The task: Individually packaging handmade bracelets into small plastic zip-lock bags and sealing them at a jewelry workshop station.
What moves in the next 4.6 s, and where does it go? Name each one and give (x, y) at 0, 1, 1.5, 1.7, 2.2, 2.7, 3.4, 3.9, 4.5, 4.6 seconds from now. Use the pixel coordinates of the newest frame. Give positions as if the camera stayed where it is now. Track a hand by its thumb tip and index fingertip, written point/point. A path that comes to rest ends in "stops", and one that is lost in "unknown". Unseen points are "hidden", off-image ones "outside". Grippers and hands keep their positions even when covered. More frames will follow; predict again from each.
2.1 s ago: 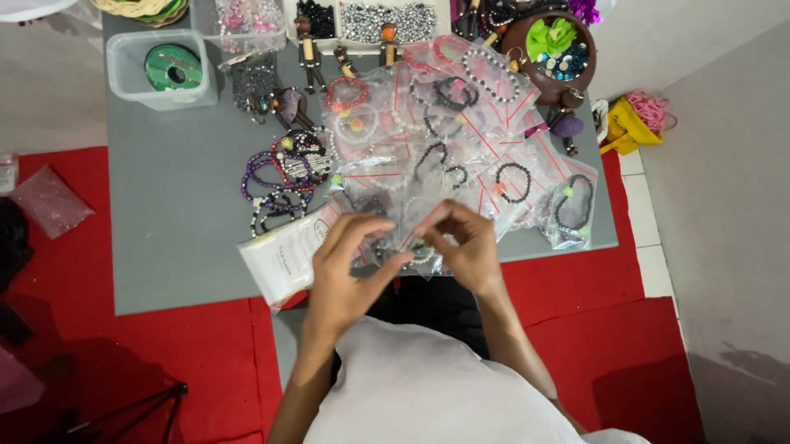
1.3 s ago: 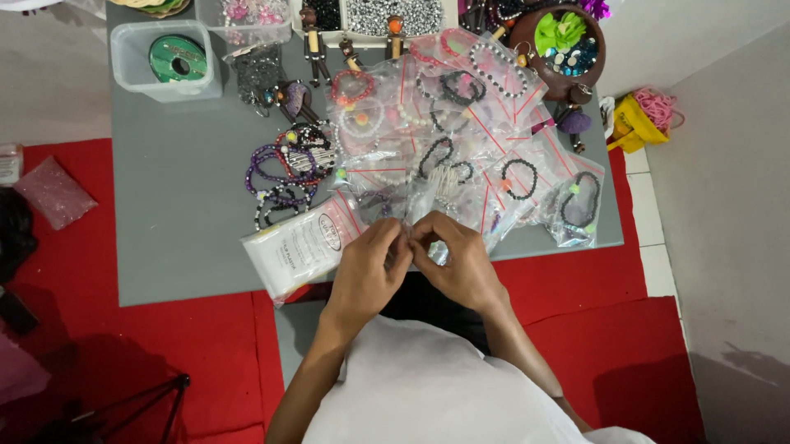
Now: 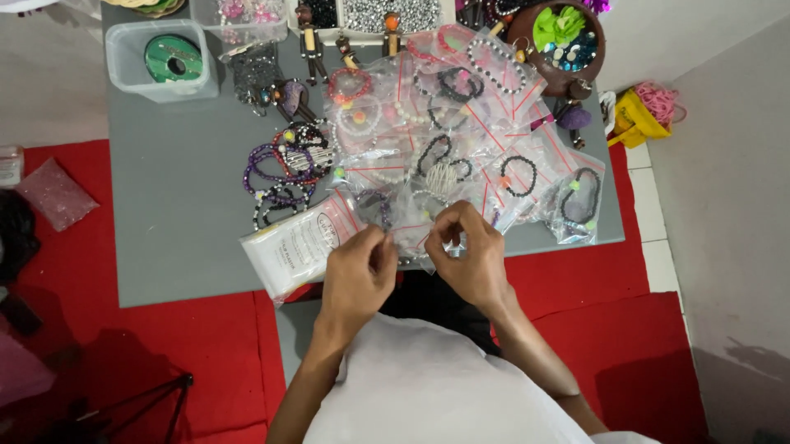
small clear zip-lock bag: (413, 241) (369, 265) (361, 271) (356, 265) (333, 225) (341, 232) (367, 222) (389, 218) (393, 222) (395, 222)
purple bead bracelet: (268, 170) (268, 170) (268, 170) (278, 164) (367, 139) (369, 202) (395, 205) (415, 215) (403, 220) (401, 221)
left hand: (389, 238)/(385, 260) (370, 278)/(362, 243) (356, 287)/(346, 253) (351, 278)/(341, 247) (331, 229)/(304, 209) (347, 229)/(314, 208) (372, 220)/(335, 193) (369, 211)/(366, 196) (376, 208)/(360, 184) (378, 207)/(362, 183)
right hand: (436, 232)/(440, 231) (394, 210)/(384, 206) (309, 159)/(303, 163) (308, 160)/(303, 155) (361, 111)/(353, 111) (368, 170)/(370, 165) (414, 172)/(408, 171) (430, 166)/(409, 173) (411, 190)/(403, 187) (410, 195)/(409, 192)

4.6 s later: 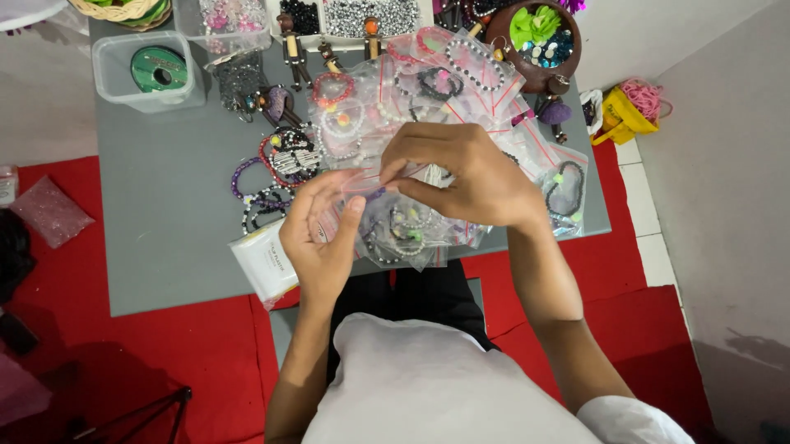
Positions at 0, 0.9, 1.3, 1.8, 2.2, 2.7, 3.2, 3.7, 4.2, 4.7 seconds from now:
small clear zip-lock bag: (375, 212) (378, 224) (387, 229) (389, 230) (392, 234) (392, 236) (394, 237) (402, 234) (400, 237) (384, 241)
purple bead bracelet: (375, 205) (369, 225) (378, 230) (380, 227) (383, 232) (384, 234) (384, 234) (392, 235) (393, 236) (384, 242)
left hand: (359, 198)/(343, 176) (377, 203)/(383, 207) (387, 210)/(391, 215) (374, 213)/(380, 214) (379, 218)/(386, 220) (374, 219)/(381, 221) (368, 219)/(375, 222) (370, 219)/(375, 219) (368, 220)/(373, 220) (359, 223)/(362, 223)
right hand: (387, 183)/(385, 180) (389, 213)/(389, 211) (395, 217)/(394, 217) (401, 221)/(399, 220) (396, 227)/(399, 225) (403, 227)/(405, 226) (408, 236)/(415, 227) (428, 225)/(429, 227) (428, 233)/(428, 230) (400, 245)/(407, 224)

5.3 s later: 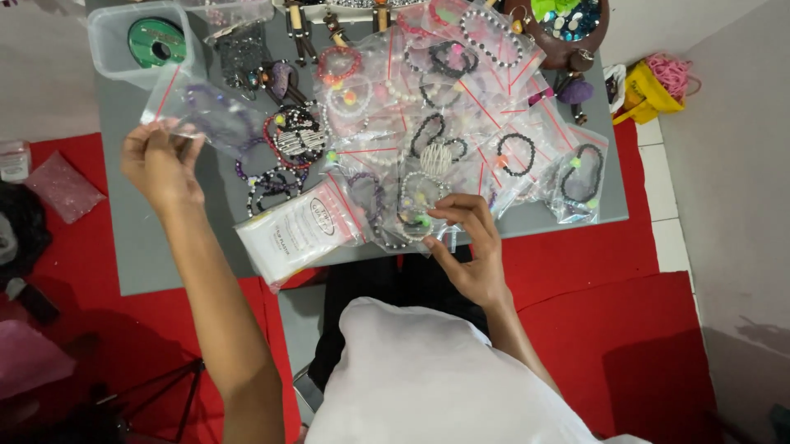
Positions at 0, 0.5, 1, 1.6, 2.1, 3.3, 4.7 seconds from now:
small clear zip-lock bag: hidden hidden hidden (356, 212) (379, 210) (373, 201) (398, 223)
left hand: (160, 134)/(158, 129) (310, 209)/(286, 162) (351, 249)/(322, 193) (342, 248)/(316, 192) (339, 238)/(320, 187) (390, 223)/(390, 238) (376, 217)/(377, 218)
right hand: (427, 235)/(431, 215) (437, 228)/(434, 215) (385, 221)/(372, 214) (383, 213)/(377, 210) (402, 218)/(409, 212) (400, 233)/(400, 237) (409, 241)/(410, 207)

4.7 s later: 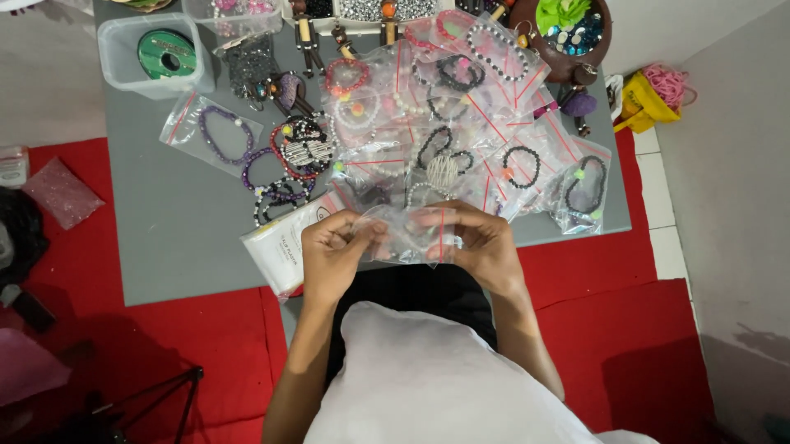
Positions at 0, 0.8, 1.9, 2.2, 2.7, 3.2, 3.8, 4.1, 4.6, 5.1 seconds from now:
small clear zip-lock bag: (407, 234) (331, 265) (306, 245) (332, 223) (352, 211) (354, 209) (357, 212) (359, 217) (361, 214) (400, 169)
black and white bead bracelet: (284, 194) (284, 194) (359, 146) (366, 165) (357, 195) (360, 193) (360, 213) (360, 224) (364, 214) (395, 186)
left hand: (385, 228)/(386, 229) (314, 263)/(325, 240) (281, 259)/(285, 236) (304, 240)/(309, 214) (323, 227)/(351, 201) (326, 223)/(349, 190) (329, 226)/(343, 190) (330, 231)/(362, 201) (343, 219)/(363, 187) (389, 223)/(392, 207)
right hand: (419, 252)/(419, 219) (341, 191)/(335, 188) (351, 136)/(349, 133) (361, 155)/(361, 141) (369, 178)/(363, 161) (379, 184)/(363, 163) (371, 190)/(359, 176) (370, 203)/(356, 195) (385, 236)/(376, 209) (439, 148)/(440, 144)

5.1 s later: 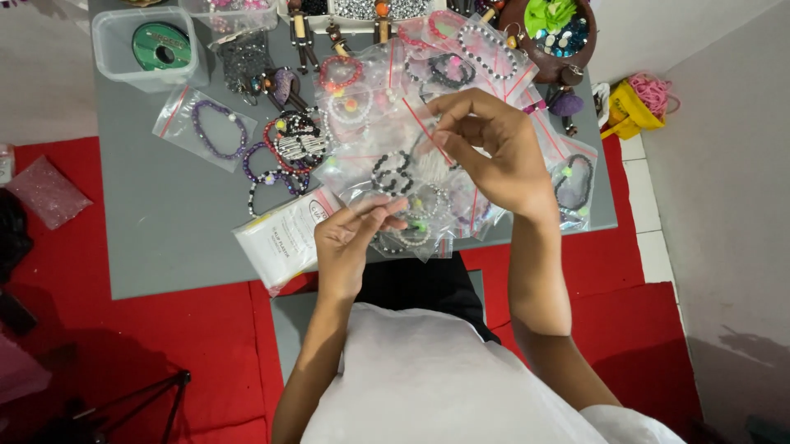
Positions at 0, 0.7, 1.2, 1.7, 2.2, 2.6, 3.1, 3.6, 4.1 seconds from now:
small clear zip-lock bag: (397, 158) (405, 166) (395, 190) (389, 201) (392, 194) (390, 195) (379, 205) (379, 208) (385, 208)
black and white bead bracelet: (393, 174) (398, 194) (381, 206) (371, 208) (374, 208) (368, 213) (358, 215) (361, 214) (365, 213)
left hand: (386, 212)/(389, 197) (391, 214)/(385, 183) (384, 223)/(373, 219) (362, 221)/(362, 217) (365, 229)/(366, 218) (359, 224)/(359, 217) (371, 231)/(351, 215) (378, 233)/(356, 217) (379, 229)/(356, 221)
right hand: (436, 136)/(436, 131) (451, 140)/(451, 132) (450, 165)/(448, 161) (435, 183)/(435, 179) (440, 178)/(446, 173) (435, 181)/(440, 177) (426, 209)/(425, 197) (414, 205)/(409, 203) (413, 217)/(406, 209)

